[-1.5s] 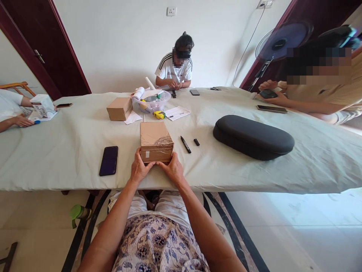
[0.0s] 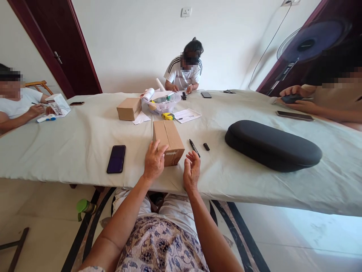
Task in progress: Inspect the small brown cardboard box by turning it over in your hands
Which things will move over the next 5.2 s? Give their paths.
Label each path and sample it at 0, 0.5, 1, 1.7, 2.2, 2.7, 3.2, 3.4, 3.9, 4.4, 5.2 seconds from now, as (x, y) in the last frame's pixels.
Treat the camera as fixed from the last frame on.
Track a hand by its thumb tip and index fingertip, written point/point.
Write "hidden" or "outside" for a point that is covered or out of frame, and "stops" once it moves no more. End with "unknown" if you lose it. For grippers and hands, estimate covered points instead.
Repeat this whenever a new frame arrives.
left hand: (161, 154)/(166, 146) (168, 157)/(168, 146) (166, 160)/(169, 149) (161, 170)/(160, 155) (173, 167)/(145, 147) (156, 165)/(146, 155) (153, 163)/(149, 155) (150, 155)/(149, 145) (154, 154)/(155, 145) (152, 164)/(147, 153) (166, 158)/(156, 134)
right hand: (188, 160)/(191, 152) (167, 151)/(176, 142) (182, 150)/(177, 146) (177, 170)/(189, 156) (168, 173)/(184, 158) (176, 167)/(177, 155) (184, 151)/(179, 142) (181, 152)/(177, 144) (191, 152)/(184, 145) (183, 151)/(178, 144) (174, 144)/(176, 140)

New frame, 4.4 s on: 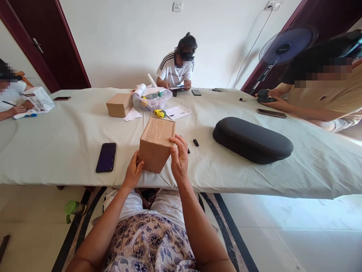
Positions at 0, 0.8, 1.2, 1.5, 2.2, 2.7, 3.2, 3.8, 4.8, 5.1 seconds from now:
small brown cardboard box with black scribbles: (157, 144) (159, 141) (158, 139) (159, 139) (155, 137) (153, 140) (156, 141) (156, 141) stops
left hand: (143, 161)/(138, 150) (157, 154)/(147, 130) (151, 148)/(142, 122) (150, 160)/(141, 135) (149, 156)/(151, 152) (123, 144)/(126, 142) (133, 148)/(136, 147) (139, 135)/(135, 128) (142, 136)/(143, 133) (142, 136)/(143, 133)
right hand: (174, 146)/(169, 140) (165, 140)/(167, 136) (179, 139)/(176, 131) (170, 154)/(169, 147) (181, 151)/(179, 146) (176, 149)/(173, 144) (176, 148)/(172, 142) (173, 154)/(174, 153) (175, 158)/(173, 155) (175, 158)/(174, 155)

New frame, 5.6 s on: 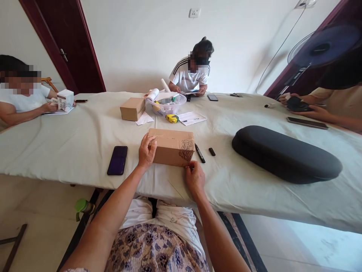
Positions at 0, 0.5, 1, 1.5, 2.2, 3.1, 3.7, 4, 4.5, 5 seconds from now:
small brown cardboard box with black scribbles: (171, 147) (171, 147) (166, 144) (176, 139) (171, 141) (173, 140) stops
left hand: (155, 142)/(156, 139) (155, 141)/(157, 139) (148, 141)/(149, 138) (150, 150)/(153, 147) (149, 155)/(154, 152) (163, 136)/(158, 126) (170, 135)/(173, 133) stops
right hand: (189, 168)/(187, 165) (189, 169)/(187, 166) (191, 166)/(189, 162) (201, 145)/(198, 140) (180, 139)/(185, 136) (183, 133)/(187, 137) (189, 136)/(188, 138) (185, 137)/(189, 139) (182, 134)/(190, 138) (189, 135)/(189, 138)

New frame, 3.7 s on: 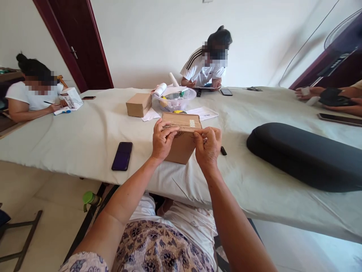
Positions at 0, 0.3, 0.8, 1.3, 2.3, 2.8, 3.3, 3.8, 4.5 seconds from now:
left hand: (175, 131)/(178, 129) (176, 130)/(177, 131) (176, 130)/(179, 131) (176, 130)/(177, 130) (173, 130)/(176, 130) (173, 131)/(175, 131) (165, 136)/(159, 122) (163, 149)/(156, 137) (161, 146)/(165, 131)
right hand: (196, 133)/(195, 134) (192, 133)/(196, 135) (189, 131)/(197, 135) (196, 131)/(196, 135) (198, 134)/(196, 131) (186, 164)/(187, 162) (185, 164)/(185, 161) (185, 163)/(184, 164) (164, 164)/(163, 161)

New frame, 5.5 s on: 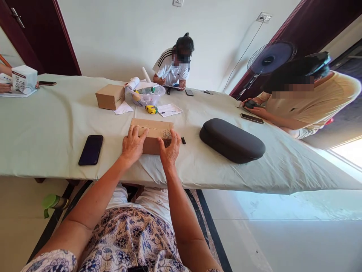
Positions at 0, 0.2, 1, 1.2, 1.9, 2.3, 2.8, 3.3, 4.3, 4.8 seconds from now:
small brown cardboard box with black scribbles: (152, 136) (148, 137) (142, 133) (139, 130) (150, 131) (149, 132) (148, 131) (149, 132) (153, 132) (140, 133)
left hand: (140, 140)/(148, 131) (138, 140)/(141, 131) (128, 136)/(130, 129) (120, 136)/(121, 129) (131, 147)/(131, 142) (132, 146)/(131, 142) (131, 146)/(131, 142) (132, 147)/(132, 144) (139, 154)/(142, 150) (131, 151)/(133, 154)
right hand: (160, 137)/(170, 129) (166, 139)/(164, 134) (162, 148)/(165, 144) (160, 148)/(159, 145) (156, 156)/(159, 144) (156, 156)/(158, 144) (158, 157)/(159, 144) (158, 157)/(159, 145) (170, 153)/(174, 146) (165, 146)/(166, 141)

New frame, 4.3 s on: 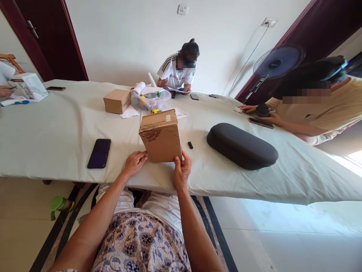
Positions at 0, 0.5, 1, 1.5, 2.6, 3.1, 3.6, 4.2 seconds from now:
small brown cardboard box with black scribbles: (161, 136) (147, 138) (157, 141) (152, 142) (153, 143) (154, 141) (153, 142) (158, 139)
left hand: (146, 158)/(149, 154) (138, 155)/(140, 158) (148, 164)/(151, 160) (128, 140)/(123, 131) (141, 139)/(138, 128) (153, 148)/(154, 137) (157, 153)/(150, 137) (152, 146)/(154, 139)
right hand: (178, 158)/(181, 150) (173, 151)/(174, 145) (174, 152)/(182, 145) (169, 150)/(175, 143) (168, 153)/(167, 146) (161, 154)/(162, 148) (161, 150)/(164, 146) (165, 147)/(166, 144)

